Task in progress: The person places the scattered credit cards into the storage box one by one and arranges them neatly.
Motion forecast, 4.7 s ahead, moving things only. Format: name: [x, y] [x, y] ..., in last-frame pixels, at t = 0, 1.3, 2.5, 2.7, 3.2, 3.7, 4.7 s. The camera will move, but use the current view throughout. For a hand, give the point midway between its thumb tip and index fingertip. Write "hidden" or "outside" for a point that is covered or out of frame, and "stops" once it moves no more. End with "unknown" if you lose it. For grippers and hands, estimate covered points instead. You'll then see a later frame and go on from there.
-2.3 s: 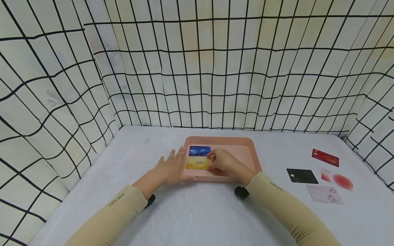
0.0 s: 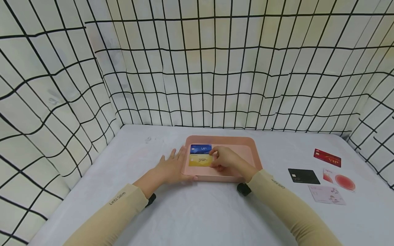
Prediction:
right hand: [202, 160] [204, 158] [240, 154] [246, 154] [265, 152] [281, 156] [299, 168]

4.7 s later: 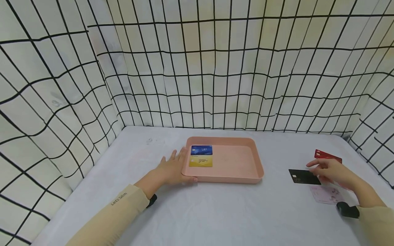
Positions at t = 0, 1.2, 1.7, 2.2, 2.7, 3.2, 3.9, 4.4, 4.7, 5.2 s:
black credit card: [305, 177] [305, 176] [305, 175] [307, 174] [306, 164] [301, 157] [284, 156] [270, 156] [263, 156] [252, 158]
right hand: [300, 168] [306, 173] [308, 170] [310, 170] [310, 161] [308, 154] [290, 153] [275, 151] [267, 151] [254, 153]

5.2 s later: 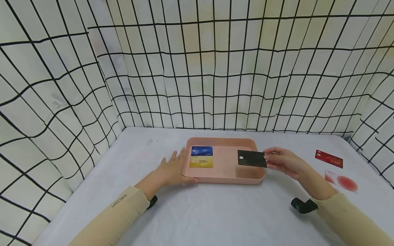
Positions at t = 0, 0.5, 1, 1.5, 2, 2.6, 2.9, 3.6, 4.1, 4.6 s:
black credit card: [252, 159] [238, 157] [227, 155] [219, 158] [213, 159] [207, 166] [204, 168] [202, 170] stops
right hand: [255, 153] [242, 152] [231, 151] [223, 152] [217, 154] [210, 159] [207, 161] [204, 165] [202, 167] [202, 170]

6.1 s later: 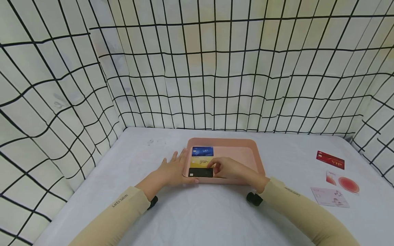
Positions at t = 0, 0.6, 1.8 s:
right hand: [204, 172] [216, 165] [261, 151]

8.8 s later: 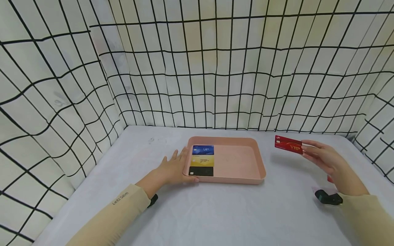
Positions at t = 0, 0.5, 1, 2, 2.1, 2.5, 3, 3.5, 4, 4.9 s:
dark red VIP card: [289, 145] [271, 148] [259, 147] [237, 148] [235, 148] [229, 145] [226, 146] stops
right hand: [293, 142] [273, 143] [262, 143] [241, 144] [239, 143] [232, 141] stops

